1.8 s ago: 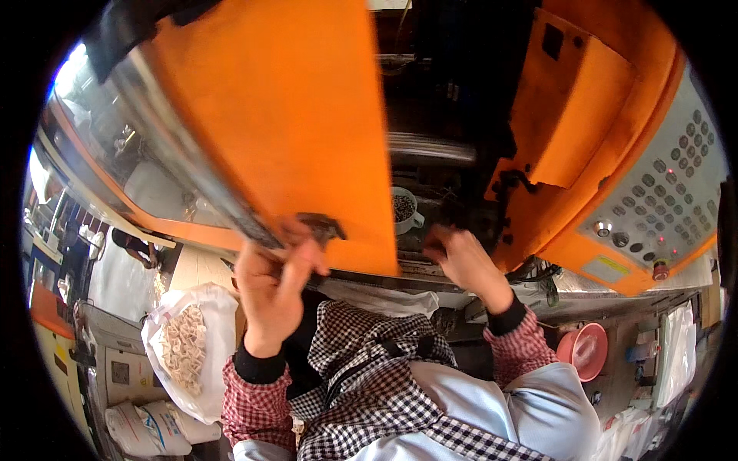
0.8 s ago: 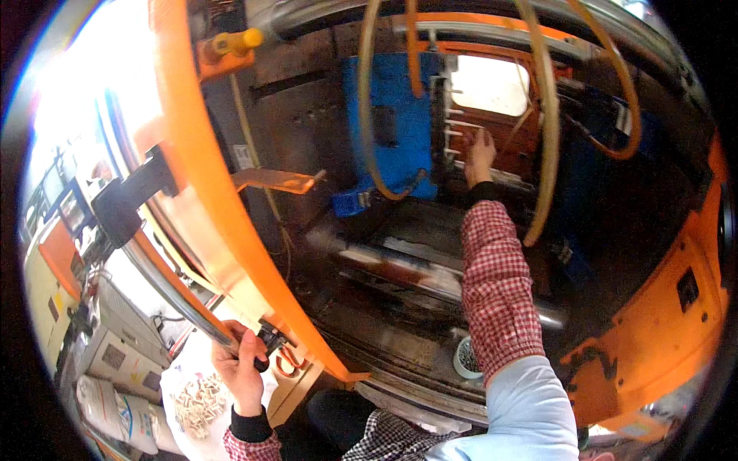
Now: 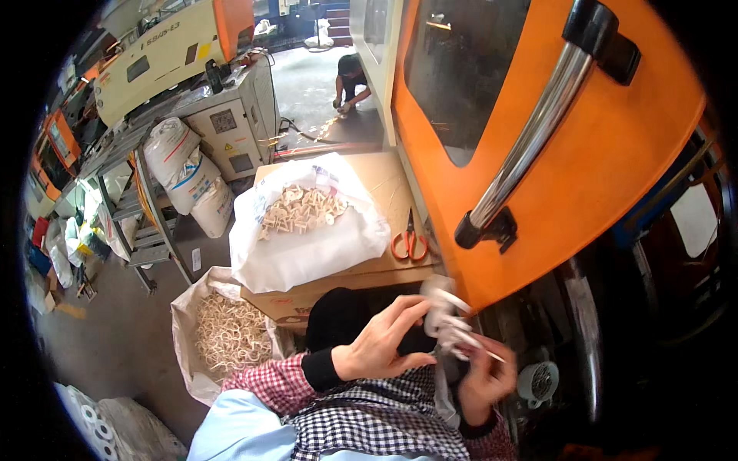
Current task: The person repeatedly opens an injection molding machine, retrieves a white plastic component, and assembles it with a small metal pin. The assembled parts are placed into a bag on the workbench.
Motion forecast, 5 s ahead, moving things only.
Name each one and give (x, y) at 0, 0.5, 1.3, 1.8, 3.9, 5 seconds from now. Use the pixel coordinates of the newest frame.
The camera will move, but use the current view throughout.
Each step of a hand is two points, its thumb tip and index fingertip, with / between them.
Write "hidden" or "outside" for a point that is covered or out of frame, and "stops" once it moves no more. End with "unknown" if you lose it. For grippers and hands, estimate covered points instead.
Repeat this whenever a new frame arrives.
white plastic molded runner: (447, 320) (312, 257) hidden hidden hidden hidden
left hand: (432, 344)/(427, 298) (292, 234)/(298, 238) (445, 332)/(449, 331) (513, 368)/(511, 366) (495, 338)/(500, 344) (531, 293)/(530, 309)
right hand: (486, 348)/(485, 341) (487, 356)/(492, 344) (535, 380)/(538, 371) (535, 375)/(538, 369) (644, 221)/(651, 222) (539, 306)/(540, 300)

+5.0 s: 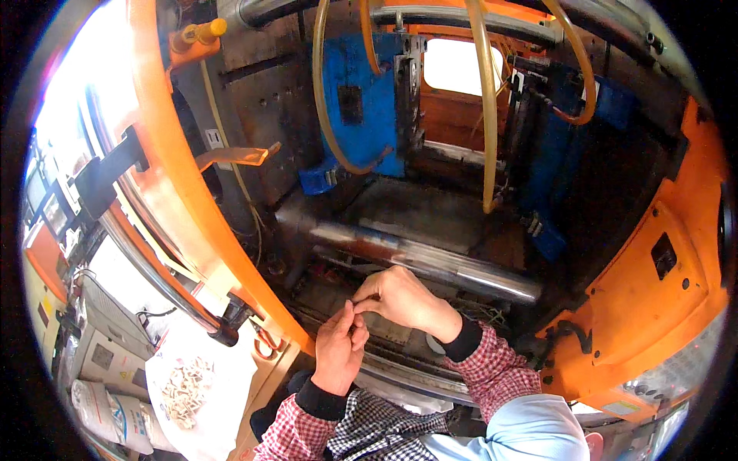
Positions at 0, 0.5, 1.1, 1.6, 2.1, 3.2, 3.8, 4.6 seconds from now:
left hand: (346, 305)/(360, 314) (360, 310)/(378, 313) (364, 330)/(379, 333) (366, 331)/(377, 331) (349, 303)/(364, 314) (363, 327)/(373, 328) (359, 333)/(367, 332) (364, 343)/(376, 348)
right hand: (360, 308)/(359, 301) (414, 146)/(414, 142) (415, 114)/(420, 113) (424, 122)/(426, 114) (363, 311)/(358, 301) (419, 91)/(424, 93) (415, 95)/(420, 92) (423, 106)/(426, 96)

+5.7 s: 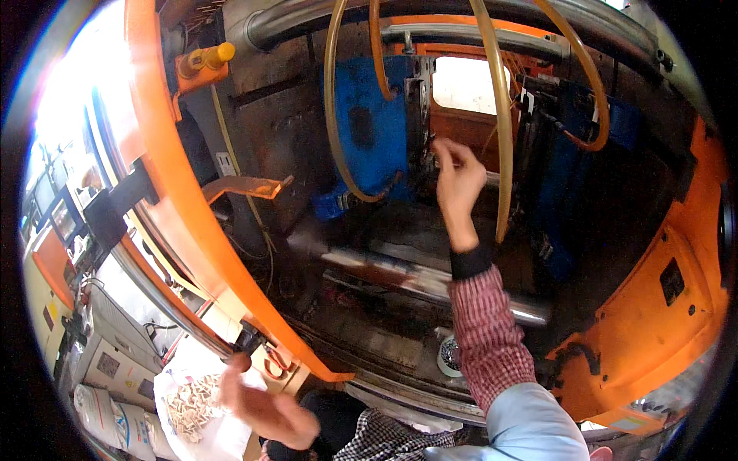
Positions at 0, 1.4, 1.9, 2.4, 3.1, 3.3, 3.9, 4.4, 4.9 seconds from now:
orange sliding machine door: (167, 219) (142, 239) (169, 214) (224, 195) (317, 336) (344, 362) (251, 326) stops
white plastic molded runner: hidden hidden hidden hidden (222, 410) (222, 410) (222, 410) (224, 406) (235, 443)
left hand: (273, 382)/(239, 359) (230, 341)/(189, 329) (240, 332)/(218, 324) (279, 346)/(271, 342) outside/(597, 423) outside/(624, 430) outside/(531, 444) outside/(291, 460) (250, 454)/(256, 448)
right hand: (440, 148)/(441, 146) (432, 94)/(436, 92) (433, 110)/(430, 95) (330, 436)/(334, 433) (357, 456)/(360, 451) (361, 459)/(364, 454) (281, 422)/(284, 416) (237, 398)/(238, 393) (266, 442)/(260, 435)

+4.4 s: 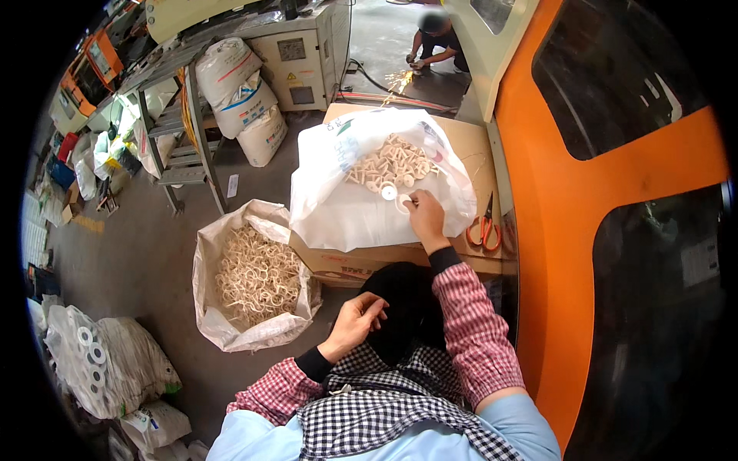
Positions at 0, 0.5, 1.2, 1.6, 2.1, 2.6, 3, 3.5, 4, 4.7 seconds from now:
white plastic molded runner: (394, 196) (398, 255) (364, 279) (388, 313) (349, 251) (363, 275) (369, 280) (374, 281) (353, 247) (382, 273)
white plastic disc with stem: hidden (419, 298) (400, 308) hidden hidden hidden hidden hidden hidden hidden
white plastic disc with stem: hidden (405, 272) (376, 290) (369, 280) (360, 268) (376, 294) (377, 297) (381, 301) (364, 260) hidden
white plastic disc with stem: hidden (375, 210) (334, 241) (394, 344) (317, 215) (351, 228) (366, 233) (374, 249) (357, 210) (389, 234)
white plastic disc with stem: hidden (388, 238) (351, 264) (385, 333) (336, 238) (360, 258) (368, 260) (373, 264) (352, 228) (382, 260)
left hand: (383, 300)/(388, 305) (386, 272)/(396, 273) (362, 294)/(368, 290) (363, 302)/(370, 296) (350, 269)/(353, 268) (362, 291)/(367, 292) (361, 289)/(368, 289) (368, 290)/(376, 290) (338, 267)/(343, 254) (362, 279)/(366, 270)
right hand: (409, 204)/(416, 202) (418, 283)/(418, 269) (397, 317)/(402, 303) (392, 275)/(393, 291) (374, 251)/(367, 242) (378, 306)/(375, 289) (383, 308)/(378, 288) (386, 308)/(385, 292) (368, 248)/(365, 259) (395, 231)/(378, 220)

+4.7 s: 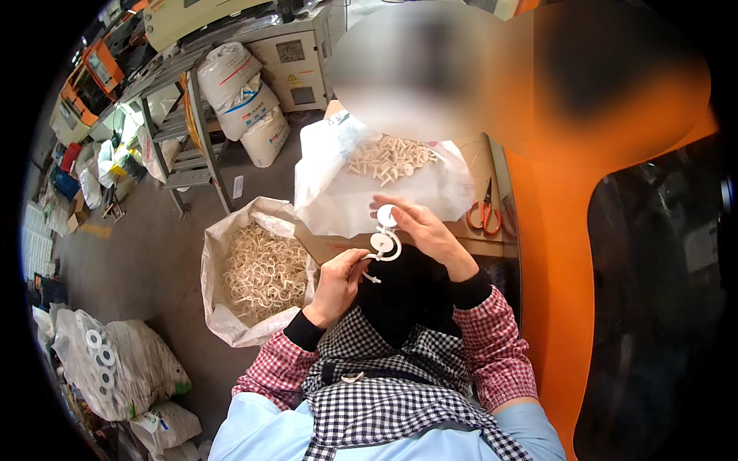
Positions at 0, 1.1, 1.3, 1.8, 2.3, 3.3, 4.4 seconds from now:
white plastic molded runner: (382, 254) (335, 255) (330, 250) (371, 290) (348, 251) (349, 255) (309, 251)
white plastic disc with stem: (387, 216) (379, 257) (375, 257) (390, 215) hidden hidden hidden
white plastic disc with stem: (382, 242) (352, 261) (345, 256) (373, 273) (363, 268) (368, 280) hidden
left hand: (363, 263)/(368, 254) (344, 260)/(354, 259) (342, 257)/(350, 256) (361, 281)/(364, 269) (357, 264)/(360, 263) (357, 262)/(363, 266) (317, 263)/(324, 262)
right hand: (393, 212)/(377, 204) (375, 269)/(383, 254) (376, 266)/(379, 259) (390, 207)/(386, 223) (365, 264)/(356, 240) (377, 270)/(371, 271) (386, 173)/(382, 182)

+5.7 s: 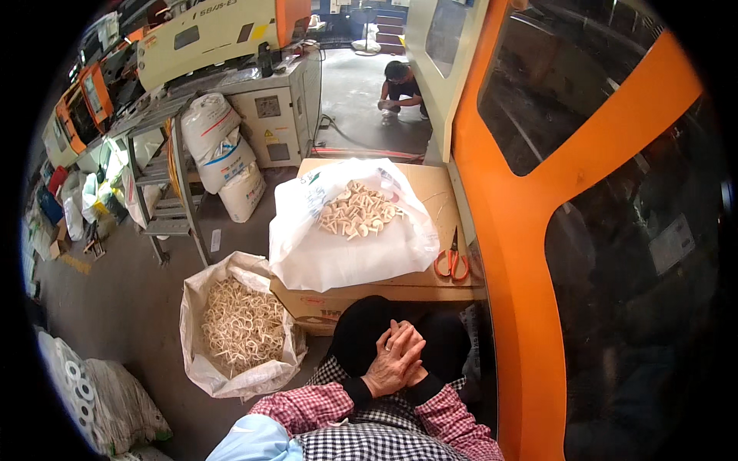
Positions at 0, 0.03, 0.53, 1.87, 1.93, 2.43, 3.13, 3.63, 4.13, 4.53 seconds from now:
orange sliding machine door: (582, 230) (582, 230) (582, 230) (663, 337) (664, 330) (664, 239) (568, 98) (545, 103) (587, 201) (587, 201)
white plastic molded runner: hidden hidden hidden hidden hidden hidden (684, 260) (681, 259) (613, 341) (392, 249)
right hand: (399, 328)/(404, 329) (401, 327)/(405, 329) (401, 328)/(403, 332) (411, 373)/(416, 375) (413, 374)/(418, 375) outside (688, 287)/(685, 283) (690, 279)/(687, 274) (614, 377)/(616, 363) (396, 256)/(400, 249)

